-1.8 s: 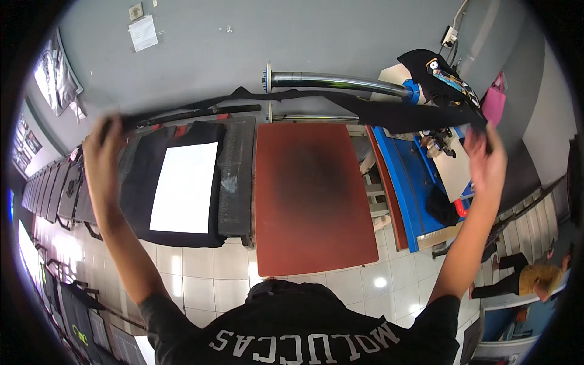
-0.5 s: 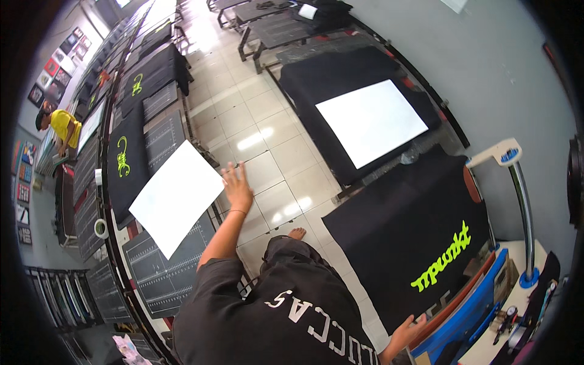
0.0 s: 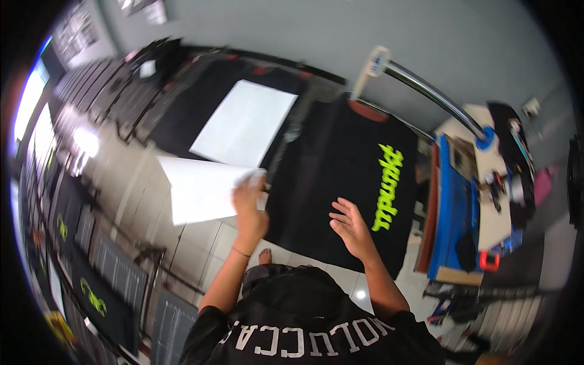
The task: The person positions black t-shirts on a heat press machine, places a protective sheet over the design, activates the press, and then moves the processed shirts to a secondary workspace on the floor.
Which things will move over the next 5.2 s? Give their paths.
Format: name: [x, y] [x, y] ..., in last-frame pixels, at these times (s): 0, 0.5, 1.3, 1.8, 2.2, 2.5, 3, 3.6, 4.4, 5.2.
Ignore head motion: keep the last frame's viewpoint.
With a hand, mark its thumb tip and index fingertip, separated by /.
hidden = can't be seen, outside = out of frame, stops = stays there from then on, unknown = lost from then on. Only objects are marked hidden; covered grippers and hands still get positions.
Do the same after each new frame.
white protective sheet: [208, 190] [393, 202] [386, 192] [397, 198] [430, 203] [430, 203] hidden hidden hidden hidden
white protective sheet: [245, 123] [245, 123] [245, 123] [245, 123] [245, 123] [245, 123] [245, 123] [245, 123] [349, 159] [396, 108]
blue and cream heat press head with red handle: [484, 196] [484, 196] [490, 208] [491, 210] [489, 211] [492, 208] [491, 209] [486, 197] stops
left hand: [253, 201]/[262, 176] [353, 248]/[365, 253] [336, 225]/[351, 237] [346, 253]/[366, 242] [433, 254]/[447, 241] [475, 266]/[484, 240] [477, 270]/[485, 241] [318, 202]/[307, 198] [332, 188]/[327, 178] [361, 178]/[356, 158]
right hand: [333, 222]/[341, 199] [400, 266]/[411, 261] [479, 257]/[484, 257] [474, 254]/[483, 258] [489, 259]/[499, 255] [495, 261]/[506, 253] [494, 262]/[505, 251] [488, 268]/[491, 260] [352, 193]/[355, 192] [437, 81]/[440, 82]

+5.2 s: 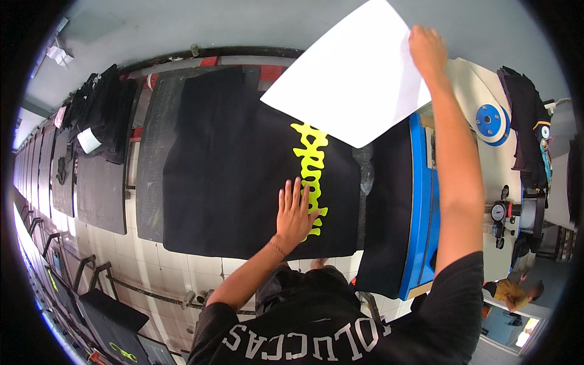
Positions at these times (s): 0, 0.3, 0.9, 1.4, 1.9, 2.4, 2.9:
white protective sheet: [351, 78] [383, 47] [440, 238] [362, 263] [256, 291] outside [249, 360]
left hand: [320, 210]/[306, 185] [330, 151]/[319, 127] [352, 163]/[350, 147] [294, 276]/[310, 265] [249, 339]/[247, 336] outside outside
right hand: [413, 34]/[417, 35] [465, 26]/[471, 28] [403, 257]/[410, 257] [344, 298]/[349, 298] [407, 339]/[403, 334] [499, 286]/[497, 280] [490, 267]/[486, 262]

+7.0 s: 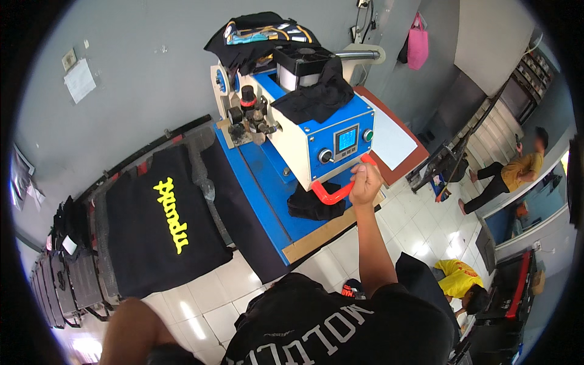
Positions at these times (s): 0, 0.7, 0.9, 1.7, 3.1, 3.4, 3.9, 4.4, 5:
black t-shirt with neon yellow lettering: [242, 214] [242, 214] [242, 214] [261, 195] [265, 182] [229, 195] [106, 216] [54, 202] [124, 250]
white protective sheet: hidden hidden hidden [289, 179] [302, 168] [293, 154] [149, 141] [63, 141] [139, 229]
blue and cream heat press head with red handle: [287, 137] [287, 137] [287, 141] [349, 115] [370, 95] stops
left hand: outside/[101, 351] [255, 261]/[259, 263] [255, 265]/[258, 266] [254, 267]/[260, 271] [214, 256]/[224, 255] [141, 242]/[148, 239] [36, 210]/[41, 207] unknown
right hand: [362, 166]/[355, 173] [363, 169]/[355, 175] [363, 169]/[355, 176] [406, 131]/[402, 139] [377, 191]/[379, 195] [395, 119]/[380, 105] [141, 67]/[143, 72] [90, 112]/[93, 107] [198, 269]/[202, 275]

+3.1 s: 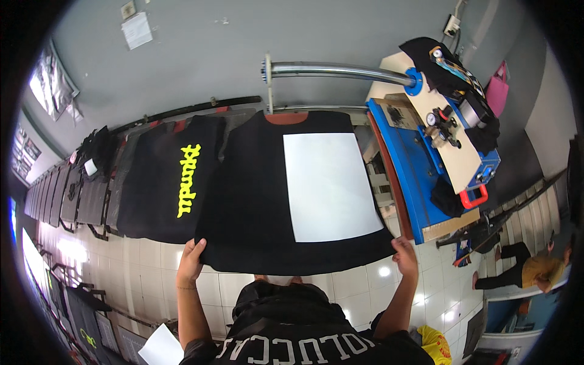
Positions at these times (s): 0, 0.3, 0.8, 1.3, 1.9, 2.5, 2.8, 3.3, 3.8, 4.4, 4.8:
black t-shirt with neon yellow lettering: [276, 193] [219, 203] [127, 161] [83, 132] [138, 190] [146, 190] [151, 184] [146, 185] [148, 188] [130, 179] [130, 179]
white protective sheet: [330, 187] [317, 175] [177, 111] [105, 83] [157, 179] [157, 182] [153, 178] stops
left hand: [203, 239]/[213, 241] [139, 203]/[146, 202] [65, 132]/[70, 130] [47, 157]/[52, 152] [108, 221]/[111, 225] [111, 234]/[113, 236] [114, 215]/[111, 211] [124, 211]/[120, 207] unknown
right hand: [394, 242]/[395, 246] [440, 186]/[432, 159] [185, 37]/[186, 42] [118, 76]/[125, 70] [193, 237]/[195, 244] [192, 244]/[195, 250] [195, 245]/[198, 246] [189, 131]/[193, 128] [192, 125]/[194, 123] [161, 157]/[162, 149] [266, 316]/[273, 314]

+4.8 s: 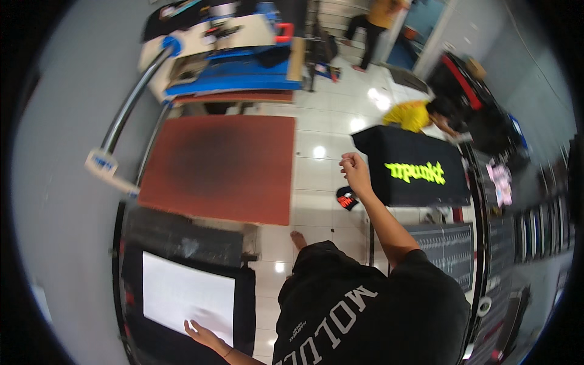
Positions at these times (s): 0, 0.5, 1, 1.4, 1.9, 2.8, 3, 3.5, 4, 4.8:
black t-shirt with neon yellow lettering: [412, 167] [412, 167] [421, 168] [426, 160] [429, 158] [442, 139] [441, 137] [428, 124] [212, 96] [191, 218]
left hand: [191, 322]/[186, 321] [348, 204]/[347, 201] [384, 210]/[383, 205] [398, 205]/[400, 198] [401, 203]/[399, 199] [424, 177]/[425, 173] [413, 146]/[412, 138] [340, 127]/[349, 126] [43, 240]/[54, 206] [245, 335]/[237, 326]
right hand: [345, 161]/[342, 158] [395, 209]/[392, 210] [386, 215]/[385, 217] [393, 211]/[390, 214] [390, 213]/[387, 218] [399, 190]/[402, 181] [413, 163]/[407, 162] [463, 144]/[463, 132] outside [264, 129]/[264, 134]

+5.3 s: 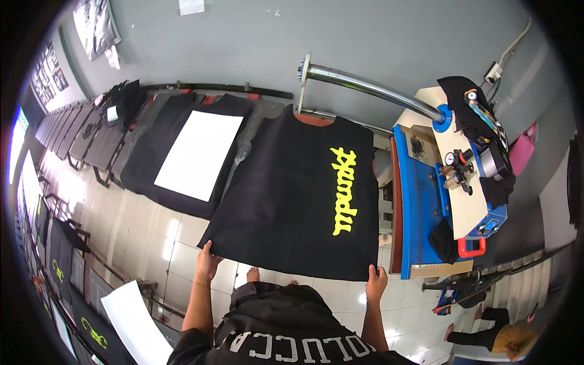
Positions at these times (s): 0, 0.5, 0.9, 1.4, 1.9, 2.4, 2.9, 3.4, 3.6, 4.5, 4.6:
black t-shirt with neon yellow lettering: [301, 199] [386, 205] stops
white protective sheet: [135, 324] [135, 324] [154, 335] [279, 164] [333, 207] [326, 199] [354, 205] [354, 205] hidden hidden hidden
blue and cream heat press head with red handle: [458, 187] [458, 187] [458, 187] [458, 187] [458, 187] [458, 187] [451, 188] [447, 187] [446, 192] [450, 186] [450, 186]
left hand: [209, 241]/[216, 240] [188, 265]/[176, 262] [144, 307]/[131, 301] [259, 216]/[270, 202] [284, 220]/[300, 219] [277, 212]/[295, 209] [324, 228]/[346, 213] [436, 262]/[448, 237] [436, 267]/[447, 239] [258, 220]/[251, 216] [254, 218]/[249, 214]
right hand: [372, 265]/[372, 270] [372, 267]/[381, 259] [297, 233]/[298, 217] [318, 229]/[331, 213] [379, 283]/[379, 275] [462, 254]/[467, 253] [448, 244]/[456, 251] [477, 246]/[489, 234] [477, 249]/[489, 235] [466, 256]/[470, 246] [446, 257]/[446, 247]

